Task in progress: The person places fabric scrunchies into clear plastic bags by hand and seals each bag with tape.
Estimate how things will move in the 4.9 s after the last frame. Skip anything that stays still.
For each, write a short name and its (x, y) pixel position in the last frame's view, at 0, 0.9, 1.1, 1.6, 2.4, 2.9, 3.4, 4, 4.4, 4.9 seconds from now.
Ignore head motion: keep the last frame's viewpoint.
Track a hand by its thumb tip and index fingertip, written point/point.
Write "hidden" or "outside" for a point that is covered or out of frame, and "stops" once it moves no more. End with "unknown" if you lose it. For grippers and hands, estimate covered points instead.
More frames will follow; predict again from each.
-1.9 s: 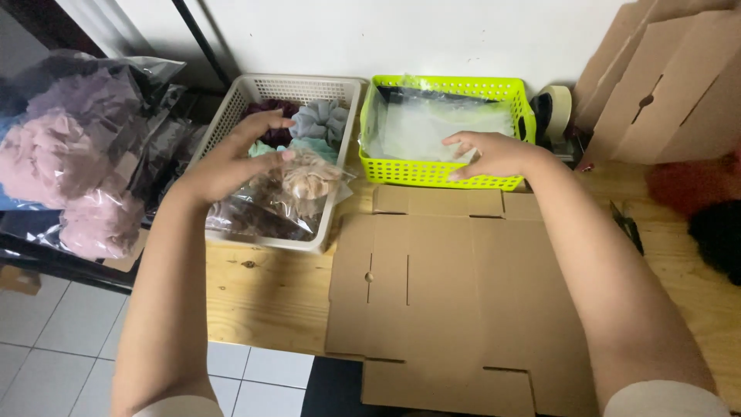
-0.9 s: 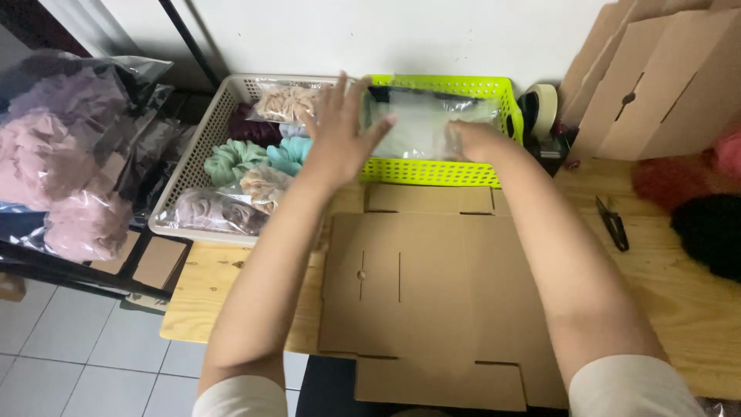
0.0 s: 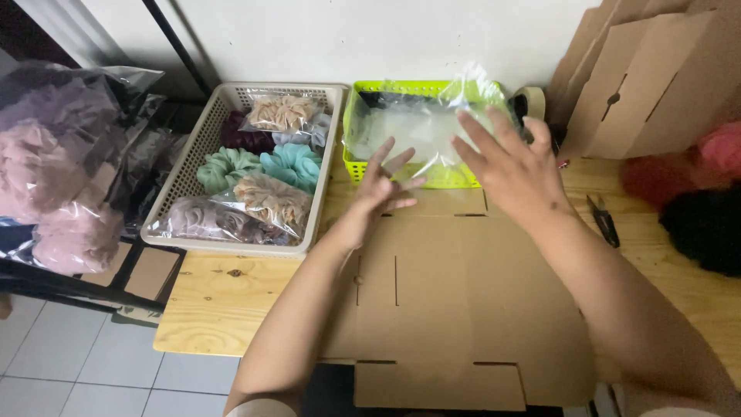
turquoise scrunchie: (292, 164) (292, 164) (292, 164) (292, 164) (252, 117) (448, 230) (468, 227) (448, 205) (445, 200) (459, 225)
clear plastic bag: (446, 130) (443, 193) (450, 201) (435, 161) hidden hidden (450, 200) (449, 202) (455, 211) (464, 222)
left hand: (397, 185)/(396, 142) (445, 217)/(447, 219) (422, 208)/(419, 191) (416, 212)/(428, 165) (428, 209)/(431, 181) (439, 223)/(448, 197) (446, 249)/(464, 195) (463, 267)/(495, 226) (480, 282)/(519, 262) (426, 203)/(426, 192)
right hand: (481, 145)/(460, 139) (457, 224)/(453, 215) (488, 200)/(488, 190) (445, 151)/(454, 149) (283, 143)/(281, 123) (484, 249)/(469, 212) (479, 254)/(480, 234) (465, 226)/(460, 182) (467, 213)/(472, 172) (477, 232)/(478, 228)

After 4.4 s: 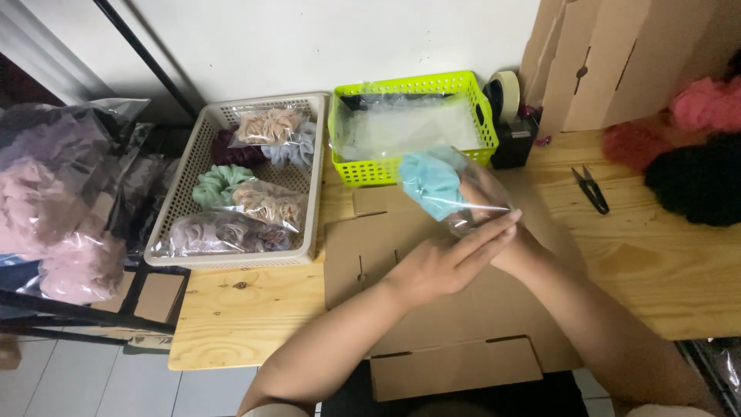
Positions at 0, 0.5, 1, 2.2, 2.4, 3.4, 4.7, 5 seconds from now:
turquoise scrunchie: (434, 182) (451, 206) (450, 194) (411, 183) (444, 180) (454, 219) (445, 227) (448, 233)
clear plastic bag: (446, 193) (457, 204) (461, 195) (427, 171) (465, 166) (453, 205) (445, 213) (448, 219)
left hand: (478, 256)/(512, 231) (418, 189)/(418, 182) (428, 215)/(426, 171) (425, 179)/(407, 168) (437, 195)/(418, 166) (440, 200)/(434, 180) (438, 202)/(437, 193) (442, 195)/(441, 190)
right hand: (459, 196)/(458, 155) (471, 212)/(471, 208) (490, 215)/(486, 195) (474, 209)/(470, 173) (483, 175)/(483, 170) (489, 189)/(487, 162) (450, 205)/(459, 182) (454, 212)/(462, 181)

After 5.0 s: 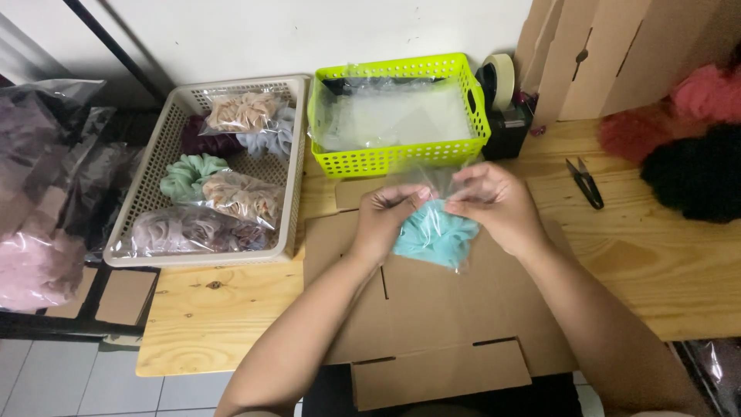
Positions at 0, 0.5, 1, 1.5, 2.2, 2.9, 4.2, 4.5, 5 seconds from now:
turquoise scrunchie: (437, 233) (433, 219) (443, 192) (440, 235) (438, 224) (419, 221) (410, 198) stops
clear plastic bag: (437, 218) (432, 206) (443, 184) (440, 234) (439, 223) (420, 216) (410, 198) stops
left hand: (431, 192)/(430, 186) (414, 179)/(411, 171) (400, 172)/(399, 168) (397, 243)/(401, 240) (392, 214)/(392, 227) (383, 193)/(356, 189) (412, 195)/(401, 168) (407, 191)/(396, 166) (406, 198)/(400, 175)
right hand: (443, 211)/(452, 176) (466, 192)/(472, 175) (484, 168)/(487, 152) (481, 248)/(477, 248) (461, 184)/(460, 208) (437, 206)/(440, 206) (525, 120)/(525, 128) (518, 117)/(524, 117) (511, 101)/(521, 114)

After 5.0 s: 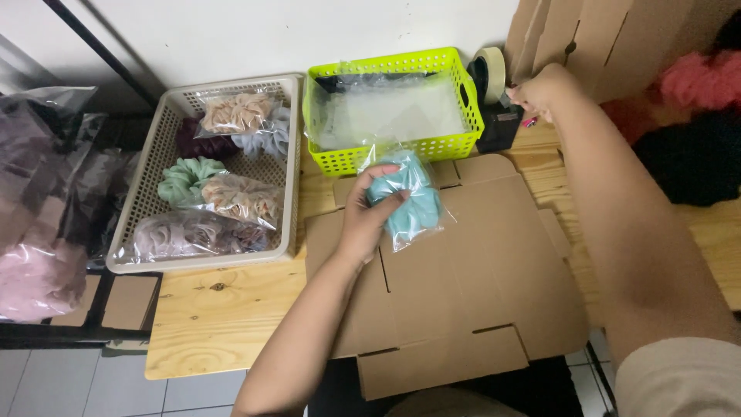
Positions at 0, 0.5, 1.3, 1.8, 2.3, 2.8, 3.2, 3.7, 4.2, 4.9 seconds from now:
turquoise scrunchie: (406, 193) (408, 195) (409, 193) (411, 195) (414, 197) (413, 198) (403, 192) (428, 211) (427, 194) (422, 191)
clear plastic bag: (406, 193) (408, 195) (409, 193) (411, 195) (412, 193) (411, 194) (400, 190) (428, 211) (427, 194) (420, 191)
piece of clear tape: hidden (510, 111) (509, 134) (480, 147) (435, 184) hidden hidden hidden hidden hidden
left hand: (406, 194)/(398, 171) (408, 196)/(399, 174) (407, 189)/(395, 164) (413, 193)/(400, 166) (421, 193)/(410, 166) (425, 198)/(414, 170) (410, 190)/(389, 164) (422, 200)/(415, 168) (427, 195)/(410, 162) (388, 176)/(380, 173)
right hand: (504, 93)/(513, 106) (521, 114)/(534, 97) (513, 127)/(528, 118) (486, 157)/(486, 131) (439, 192)/(440, 167) (429, 188)/(444, 169) (419, 222)/(411, 166) (466, 213)/(414, 188) (449, 193)/(449, 156) (432, 213)/(431, 183)

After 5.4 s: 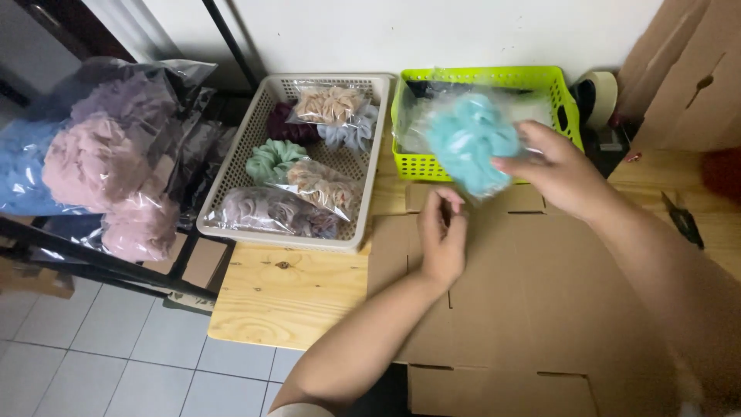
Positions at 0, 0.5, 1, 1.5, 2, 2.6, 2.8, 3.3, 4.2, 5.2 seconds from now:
turquoise scrunchie: (472, 142) (318, 151) (330, 150) stops
clear plastic bag: (470, 142) (318, 151) (330, 150) stops
clear plastic bag: hidden hidden (472, 122) (474, 116) (505, 214) (506, 255) (497, 280) (499, 281) (481, 315) (470, 302)
sage green scrunchie: (276, 161) (276, 161) (276, 161) (276, 161) (276, 161) (276, 161) (276, 161) (276, 161) (260, 124) (521, 234)
left hand: (456, 215)/(460, 208) (492, 242)/(489, 244) (491, 234)/(497, 223) (462, 191)/(435, 166) (464, 191)/(459, 185) (498, 227)/(483, 181) (509, 236)/(516, 218) (490, 230)/(483, 225) (478, 230)/(477, 225) (494, 236)/(484, 221)
right hand: (494, 163)/(492, 139) (328, 163)/(321, 156) (504, 141)/(515, 130) (521, 132)/(531, 103) (577, 196)/(576, 172) (547, 223)/(548, 214) (527, 245)/(522, 242) (476, 154)/(477, 149) (279, 125)/(260, 101) (535, 236)/(526, 224)

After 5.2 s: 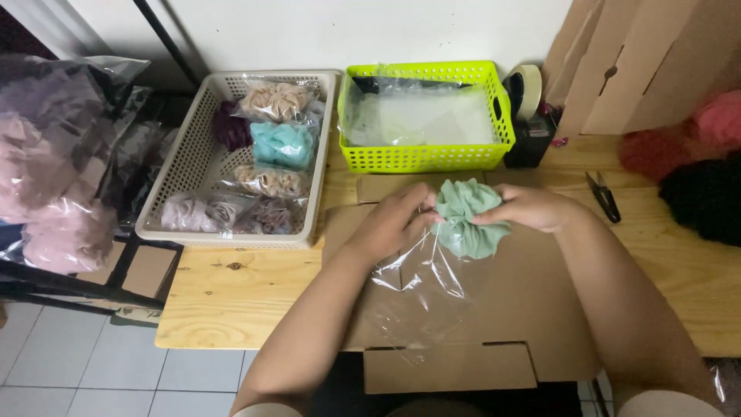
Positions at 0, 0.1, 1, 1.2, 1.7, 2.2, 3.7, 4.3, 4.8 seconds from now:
clear plastic bag: (423, 284) (429, 284) (427, 272) (428, 271) (450, 234) (463, 205) (468, 170) (445, 194) (445, 226)
sage green scrunchie: (470, 218) (468, 207) (457, 220) (451, 245) (443, 240) (432, 201) (446, 180) (442, 207) (445, 228)
left hand: (442, 219)/(432, 206) (445, 222)/(430, 201) (452, 233)/(428, 183) (455, 232)/(430, 178) (438, 212)/(426, 196) (433, 186)/(420, 174) (385, 165)/(382, 136) (411, 178)/(411, 172) (410, 244)/(419, 240)
right hand: (482, 219)/(474, 208) (466, 208)/(451, 199) (468, 223)/(468, 186) (468, 237)/(458, 219) (474, 214)/(467, 210) (494, 228)/(459, 198) (496, 159)/(501, 149) (479, 177)/(482, 166) (487, 253)/(484, 247)

